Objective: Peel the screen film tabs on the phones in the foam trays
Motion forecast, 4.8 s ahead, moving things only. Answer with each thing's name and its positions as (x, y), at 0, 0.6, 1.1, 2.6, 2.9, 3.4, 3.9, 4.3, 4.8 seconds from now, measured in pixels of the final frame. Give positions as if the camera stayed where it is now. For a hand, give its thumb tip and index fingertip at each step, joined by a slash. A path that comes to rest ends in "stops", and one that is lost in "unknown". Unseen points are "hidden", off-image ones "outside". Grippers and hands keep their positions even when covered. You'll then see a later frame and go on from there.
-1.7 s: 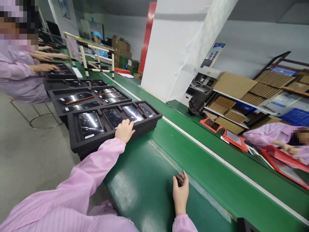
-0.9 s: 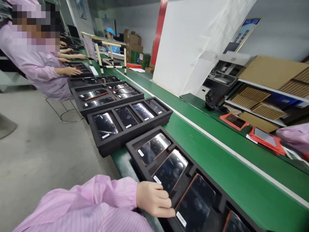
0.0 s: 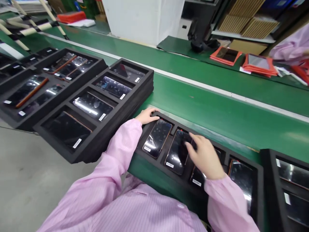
black foam tray: (193, 162) (186, 159) stops
orange-edged phone: (157, 137) (151, 145) stops
orange-edged phone: (203, 171) (187, 141) stops
orange-edged phone: (240, 184) (230, 171) stops
clear screen film with red tab: (157, 137) (150, 143) (150, 143) (139, 154) (150, 140) (150, 140) (147, 141) (150, 139) (154, 147)
clear screen film with red tab: (203, 171) (187, 141) stops
clear screen film with red tab: (240, 184) (230, 171) stops
left hand: (157, 118)/(159, 112) (151, 120)/(149, 118) (151, 110)/(150, 116) stops
right hand: (188, 142)/(189, 132) (153, 132)/(158, 124) (151, 128)/(155, 124) (137, 149)/(134, 154) (155, 131)/(149, 130) (156, 130)/(150, 129) (152, 131)/(148, 126) (152, 129)/(152, 123) (163, 134)/(160, 139)

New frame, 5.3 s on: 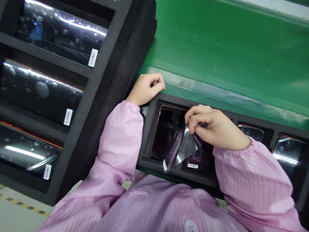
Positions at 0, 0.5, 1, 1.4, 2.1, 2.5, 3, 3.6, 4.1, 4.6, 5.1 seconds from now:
clear screen film with red tab: (181, 147) (167, 137) stops
clear screen film with red tab: (202, 146) (202, 146) (202, 146) (202, 146) (200, 150) (202, 151) (203, 149) (199, 152) (185, 154) (200, 146) (194, 146)
left hand: (162, 84)/(161, 91) (162, 85)/(162, 91) (164, 86)/(162, 93) (164, 87)/(162, 93) (163, 88)/(163, 92) (163, 87)/(163, 92) (163, 88)/(161, 93) (164, 88)/(161, 94) (165, 88)/(160, 95) (161, 88)/(159, 93) (162, 91)/(160, 93)
right hand: (197, 125)/(194, 135) (210, 116)/(201, 100) (208, 130)/(210, 118) (205, 129)/(207, 118) (218, 131)/(219, 135) (222, 134)/(224, 139) (230, 135)/(234, 138) (217, 159)/(206, 156) (212, 170)/(195, 171) (227, 134)/(215, 125) (218, 137)/(211, 129)

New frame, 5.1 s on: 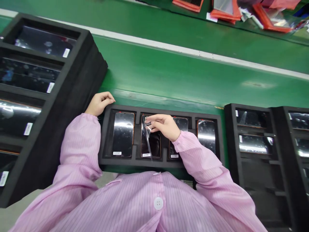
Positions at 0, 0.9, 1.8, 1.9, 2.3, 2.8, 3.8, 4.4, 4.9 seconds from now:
black foam tray: (164, 138) (164, 138) (164, 139) (163, 139) (156, 139) stops
orange-edged phone: (123, 134) (123, 134) (123, 134) (123, 136) (115, 135) stops
orange-edged phone: (151, 137) (151, 137) (151, 137) (151, 138) (143, 138) stops
orange-edged phone: (179, 139) (179, 139) (179, 139) (179, 139) (171, 139) stops
orange-edged phone: (207, 137) (207, 137) (207, 137) (210, 143) (202, 144) (202, 140) stops
clear screen film with red tab: (123, 134) (123, 134) (123, 134) (123, 136) (115, 135) stops
clear screen film with red tab: (147, 137) (154, 141) (151, 137) (151, 138) (143, 137) stops
clear screen film with red tab: (179, 139) (179, 139) (179, 139) (179, 139) (171, 139) (171, 140) (173, 140) (161, 152) (172, 141)
clear screen film with red tab: (207, 137) (207, 137) (207, 137) (210, 143) (202, 144) (202, 140) stops
left hand: (114, 100)/(114, 103) (114, 101)/(114, 102) (119, 110)/(119, 104) (118, 112)/(118, 104) (108, 110)/(115, 104) stops
right hand: (149, 124)/(146, 119) (164, 127)/(162, 130) (210, 123)/(220, 117) (210, 126)/(223, 121) (194, 126)/(203, 116) (167, 122)/(170, 121) (186, 126)/(190, 128) (160, 150)/(152, 148) (173, 131)/(166, 125)

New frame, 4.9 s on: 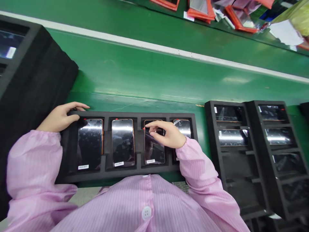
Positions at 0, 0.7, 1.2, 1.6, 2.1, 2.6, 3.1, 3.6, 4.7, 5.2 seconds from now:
clear screen film with red tab: (153, 144) (153, 144) (149, 144) (146, 143) (152, 144) (154, 144) (154, 144) (154, 143) (149, 140) (149, 140)
left hand: (80, 116)/(88, 109) (80, 117)/(88, 108) (81, 117)/(88, 109) (81, 117)/(88, 108) (80, 117)/(88, 109) (79, 117)/(88, 108) (80, 116)/(88, 108) (79, 117)/(88, 108) (73, 112)/(86, 105) (81, 111)/(96, 100)
right hand: (152, 134)/(144, 129) (153, 132)/(144, 125) (152, 133)/(146, 128) (151, 126)/(147, 126) (155, 130)/(147, 121) (156, 129)/(149, 123) (156, 130)/(150, 125) (156, 131)/(148, 123) (176, 124)/(175, 120) (178, 125)/(175, 125)

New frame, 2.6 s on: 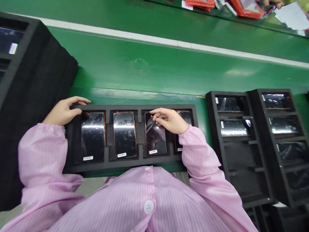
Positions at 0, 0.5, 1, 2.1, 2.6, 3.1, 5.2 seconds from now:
left hand: (82, 110)/(90, 103) (82, 110)/(90, 103) (82, 110)/(90, 103) (76, 106)/(88, 100) (83, 105)/(98, 94) (87, 102)/(98, 95) unknown
right hand: (157, 119)/(150, 114) (157, 120)/(151, 116) (157, 123)/(149, 115) (177, 115)/(176, 112) (179, 116)/(176, 116) (177, 116)/(175, 111) (189, 123)/(182, 118)

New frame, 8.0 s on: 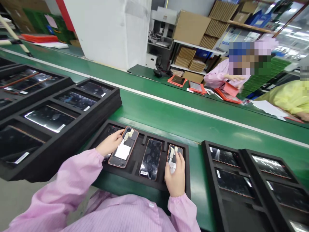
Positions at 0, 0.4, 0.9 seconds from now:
orange-edged phone: (124, 147) (129, 151) (129, 151)
orange-edged phone: (151, 159) (152, 156) (162, 160)
left hand: (124, 137)/(127, 131) (121, 143)/(123, 134) (114, 140)/(113, 131)
right hand: (169, 162)/(174, 152) (143, 160)/(149, 147) (161, 153)/(167, 142)

